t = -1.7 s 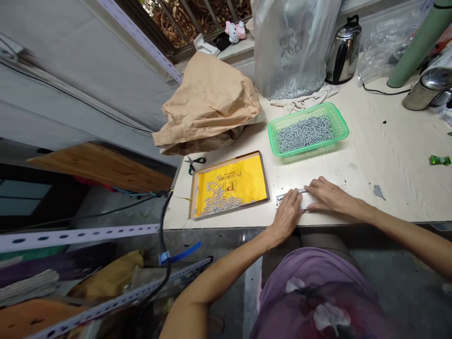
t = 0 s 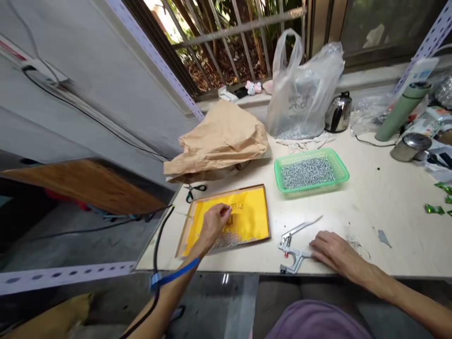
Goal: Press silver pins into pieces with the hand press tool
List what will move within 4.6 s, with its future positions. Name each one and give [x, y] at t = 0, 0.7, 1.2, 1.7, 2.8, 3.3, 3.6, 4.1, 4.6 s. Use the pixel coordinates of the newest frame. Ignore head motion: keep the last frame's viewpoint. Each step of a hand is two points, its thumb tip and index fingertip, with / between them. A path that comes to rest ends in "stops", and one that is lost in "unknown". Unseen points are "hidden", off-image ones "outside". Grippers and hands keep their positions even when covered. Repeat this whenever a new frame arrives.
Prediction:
silver hand press pliers: [296, 251] [297, 252] [297, 252] [301, 251] [299, 239] [292, 251] stops
left hand: [232, 211]/[233, 214] [287, 260]/[283, 265] [290, 260]/[283, 267] [295, 256]/[293, 249] [317, 264]/[319, 245] [338, 297]/[329, 254] unknown
right hand: [314, 248]/[311, 249] [317, 258]/[316, 263] [315, 261]/[308, 222] [316, 256]/[312, 239] [319, 233]/[316, 231] [293, 243]/[291, 247] [275, 250]/[278, 256] [301, 192]/[298, 188] [312, 255]/[311, 257]

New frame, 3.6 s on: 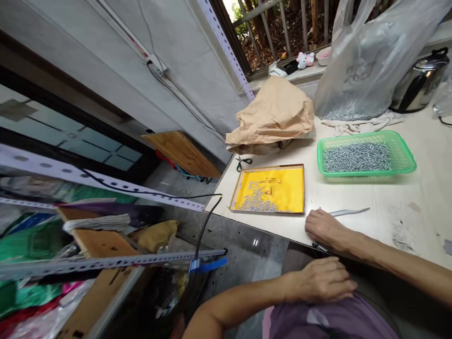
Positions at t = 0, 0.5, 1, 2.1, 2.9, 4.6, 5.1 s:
silver hand press pliers: [329, 229] [328, 231] [328, 231] [330, 234] [340, 233] [330, 231] [327, 231]
right hand: [308, 225]/[311, 231] [347, 176]/[343, 173] [347, 240]/[344, 242] [345, 245]/[343, 226] [350, 242]/[347, 228] [318, 239]/[322, 244] [330, 195]/[325, 197]

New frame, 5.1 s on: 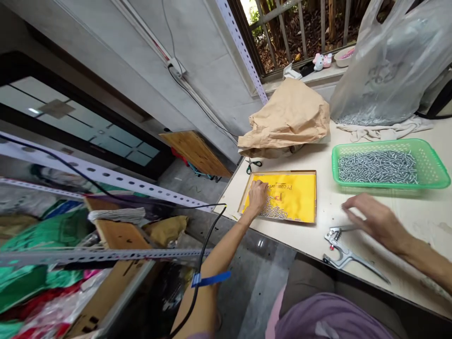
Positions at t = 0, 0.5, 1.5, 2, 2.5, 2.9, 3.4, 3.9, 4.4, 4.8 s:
silver hand press pliers: [343, 250] [342, 247] [345, 248] [341, 249] [344, 247] [344, 248] [342, 246] [343, 247] [359, 245] [361, 254]
left hand: [267, 186]/[269, 187] [289, 199]/[290, 200] [331, 245]/[324, 246] [334, 249]/[327, 252] [334, 253]/[328, 257] [336, 253]/[328, 258] [339, 255]/[327, 260] [332, 250]/[324, 257] [359, 258]/[364, 232] [358, 256]/[358, 247]
right hand: [348, 209]/[342, 211] [361, 257]/[356, 253] [426, 186]/[414, 176] [366, 268]/[366, 266] [372, 258]/[368, 264] [375, 260]/[366, 263] [359, 258]/[352, 219] [364, 255]/[364, 242] [371, 263]/[372, 240] [374, 254]/[370, 257]

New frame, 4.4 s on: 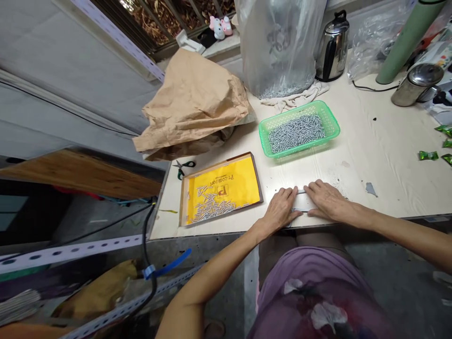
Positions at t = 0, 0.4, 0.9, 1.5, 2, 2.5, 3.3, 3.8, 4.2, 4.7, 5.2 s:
silver hand press pliers: [299, 202] [302, 207] [285, 208] [283, 207] [284, 210] [285, 211] [286, 210] [287, 209] [287, 209] [301, 205] [303, 200]
left hand: [301, 211]/[300, 189] [300, 210]/[300, 203] [321, 232]/[316, 210] [245, 215]/[253, 207] [213, 195]/[220, 197] [250, 206]/[252, 208] [278, 218]/[276, 225] [280, 218]/[273, 226] [279, 219]/[276, 225] [300, 214]/[305, 193] [301, 203]/[300, 199]
right hand: [309, 211]/[306, 193] [309, 203]/[308, 207] [303, 179]/[305, 181] [272, 217]/[275, 221] [289, 133]/[285, 130] [304, 213]/[298, 212] [307, 214]/[303, 217] [303, 216]/[294, 184] [305, 215]/[299, 194] [307, 216]/[300, 197] [307, 197]/[308, 200]

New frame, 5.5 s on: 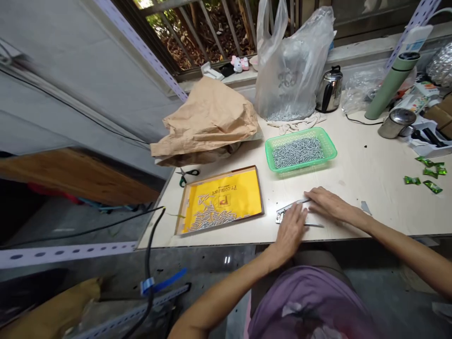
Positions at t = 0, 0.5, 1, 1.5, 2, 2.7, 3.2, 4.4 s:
silver hand press pliers: [292, 213] [287, 214] [281, 218] [280, 217] [290, 221] [291, 221] [290, 221] [297, 209]
left hand: [307, 225]/[308, 209] [326, 251]/[325, 229] [204, 197]/[209, 194] [213, 191]/[215, 195] [284, 225]/[281, 233] [283, 231]/[281, 235] [281, 228]/[279, 233] [303, 220]/[305, 208]
right hand: [308, 206]/[303, 200] [281, 226]/[282, 230] [275, 180]/[270, 182] [298, 204]/[293, 203] [306, 223]/[302, 225] [306, 226]/[299, 208] [305, 224]/[303, 208] [308, 217]/[305, 204]

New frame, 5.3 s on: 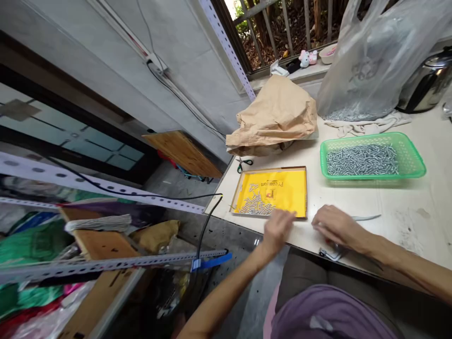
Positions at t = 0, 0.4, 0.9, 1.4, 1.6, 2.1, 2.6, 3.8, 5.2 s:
silver hand press pliers: [336, 241] [336, 240] [336, 240] [338, 241] [338, 240] [337, 241] [335, 240] [356, 242] [335, 242]
left hand: [290, 217]/[296, 215] [256, 184]/[258, 187] [296, 214]/[295, 215] [308, 232]/[310, 236] [324, 240]/[318, 242] [327, 248]/[321, 249] [328, 248]/[322, 249] [360, 249]/[358, 239] unknown
right hand: [318, 221]/[314, 229] [360, 171]/[351, 166] [372, 242]/[362, 237] [375, 253]/[364, 248] [373, 256]/[363, 251] [368, 250]/[358, 247] [350, 251]/[349, 215] [370, 246]/[365, 246] [322, 207]/[320, 212]

